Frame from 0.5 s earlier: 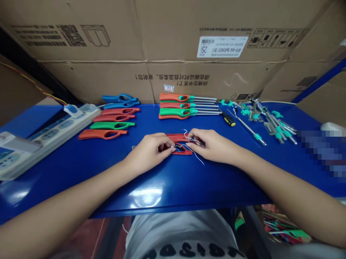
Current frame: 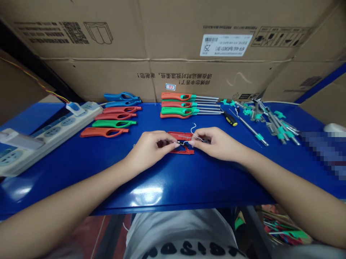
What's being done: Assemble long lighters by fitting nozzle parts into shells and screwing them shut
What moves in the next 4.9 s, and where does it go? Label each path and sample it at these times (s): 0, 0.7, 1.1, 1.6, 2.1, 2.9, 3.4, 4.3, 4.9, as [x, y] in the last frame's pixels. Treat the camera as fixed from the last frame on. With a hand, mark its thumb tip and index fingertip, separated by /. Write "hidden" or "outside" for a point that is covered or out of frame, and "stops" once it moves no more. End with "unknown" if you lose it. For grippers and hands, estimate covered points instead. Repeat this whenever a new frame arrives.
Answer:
small nozzle with clear tube and wire: [198, 139] [195, 137] [195, 139] [193, 145] [193, 145] [195, 132] [195, 135] [197, 134] [198, 135]
left hand: [179, 145]/[178, 145] [186, 148]/[183, 143] [186, 145]/[184, 142] [187, 148]/[185, 144] [187, 149]/[184, 144] [183, 145]/[182, 139] [185, 145]/[181, 140] [187, 148]/[182, 143] [185, 146]/[182, 141]
right hand: [188, 143]/[195, 147] [191, 140]/[197, 144] [192, 143]/[197, 146] [190, 146]/[194, 152] [189, 146]/[194, 150] [195, 129]/[192, 137] [193, 134]/[194, 143] [195, 134]/[198, 140] [196, 136]/[198, 142]

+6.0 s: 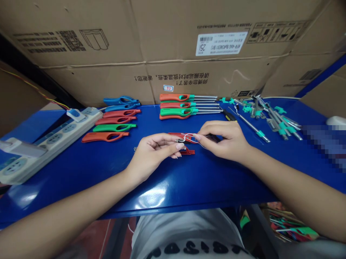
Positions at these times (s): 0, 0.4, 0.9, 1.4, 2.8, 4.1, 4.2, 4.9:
black piezo igniter with white wire: [181, 142] [181, 141] [181, 142] [181, 142] [185, 148] stops
small nozzle with clear tube and wire: [197, 136] [197, 137] [197, 138] [196, 138] [192, 147] stops
left hand: [185, 146]/[182, 141] [185, 146]/[182, 141] [185, 145]/[183, 141] [184, 145]/[185, 141] [188, 151]/[193, 145] [186, 147]/[186, 140] [186, 147]/[186, 140] [187, 151]/[187, 146]
right hand: [196, 137]/[198, 144] [196, 138]/[199, 145] [197, 140]/[198, 146] [196, 141]/[196, 146] [189, 154]/[191, 151] [191, 153]/[193, 153] stops

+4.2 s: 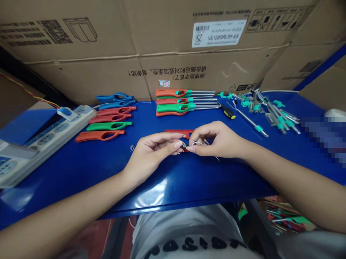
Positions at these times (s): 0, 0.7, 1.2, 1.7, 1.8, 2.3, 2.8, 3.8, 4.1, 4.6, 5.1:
black piezo igniter with white wire: [184, 145] [184, 145] [185, 148] [185, 150] [185, 150] [184, 148] [185, 145] [183, 153] [184, 156] stops
small nozzle with clear tube and wire: [191, 145] [191, 145] [191, 147] [192, 148] [192, 148] [192, 146] [191, 145] [189, 152] hidden hidden hidden
left hand: [183, 145]/[183, 137] [184, 148]/[184, 143] [183, 152]/[186, 148] [184, 153]/[187, 152] [185, 154]/[187, 152] [184, 149]/[185, 148] [185, 154]/[188, 142] [188, 164]/[189, 152] [188, 166]/[188, 151] [186, 165]/[190, 152] [186, 164]/[189, 150]
right hand: [188, 150]/[191, 151] [188, 150]/[191, 150] [189, 152]/[191, 152] [189, 154]/[190, 153] [189, 154]/[190, 153] [188, 155]/[188, 150] [186, 152]/[190, 151] [185, 158]/[182, 158] [184, 160]/[187, 161] [188, 158]/[191, 163] [186, 159]/[188, 160]

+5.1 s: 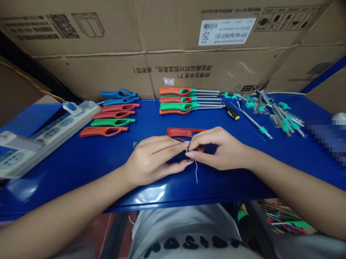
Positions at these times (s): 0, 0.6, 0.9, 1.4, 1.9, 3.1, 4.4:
left hand: [190, 162]/[193, 148] [190, 163]/[191, 151] [191, 166]/[192, 151] [189, 162]/[192, 147] [188, 159]/[190, 146] [192, 164]/[192, 150] [189, 151]/[191, 145]
right hand: [189, 157]/[191, 158] [187, 157]/[192, 161] [188, 160]/[191, 162] [190, 154]/[190, 160] [190, 157]/[191, 156] [193, 156]/[196, 158] [195, 151]/[197, 155]

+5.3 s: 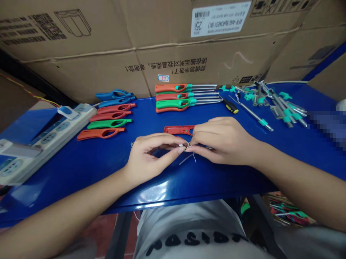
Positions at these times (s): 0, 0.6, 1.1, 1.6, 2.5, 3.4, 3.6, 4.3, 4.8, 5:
black piezo igniter with white wire: [186, 147] [183, 146] [183, 146] [181, 144] [170, 143] [157, 144] [154, 143] [157, 143] [158, 149] [158, 150]
small nozzle with clear tube and wire: [194, 151] [197, 152] [199, 153] [197, 152] [193, 130] [189, 137] [188, 134] [187, 136] [184, 140] [189, 141]
left hand: [183, 149]/[188, 146] [184, 148]/[184, 145] [183, 148]/[183, 144] [182, 145]/[181, 140] [167, 129]/[167, 115] [181, 140]/[180, 135] [179, 138]/[179, 136] [178, 139]/[181, 138] [181, 146]/[184, 143] [180, 151]/[187, 147]
right hand: [190, 148]/[194, 147] [189, 148]/[190, 148] [188, 150]/[189, 148] [185, 145]/[187, 145] [196, 131]/[194, 137] [191, 140]/[191, 142] [193, 138]/[187, 138] [192, 140]/[185, 139] [192, 144]/[182, 138] [192, 146]/[184, 138]

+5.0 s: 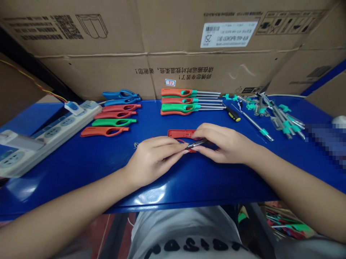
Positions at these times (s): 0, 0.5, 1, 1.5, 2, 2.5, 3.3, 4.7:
black piezo igniter with white wire: [164, 152] [163, 153] [166, 149] [166, 150] [167, 139] [171, 143] [170, 146] [174, 148]
small nozzle with clear tube and wire: [194, 145] [190, 145] [189, 148] [187, 146] [196, 134] [195, 145] [193, 149] [195, 149]
red lighter shell half: [191, 151] [191, 151] [191, 151] [191, 151] [191, 151] [191, 151] [178, 148] [179, 150]
left hand: [185, 154]/[192, 150] [187, 149]/[189, 149] [189, 152]/[187, 155] [192, 154]/[187, 148] [176, 142]/[179, 128] [171, 141]/[177, 142] [171, 144]/[174, 146] [173, 149]/[176, 148]
right hand: [197, 150]/[189, 142] [197, 146]/[191, 143] [196, 147]/[193, 147] [197, 146]/[186, 142] [202, 137]/[192, 134] [199, 148]/[192, 146] [195, 152]/[196, 152] [194, 148]/[202, 150]

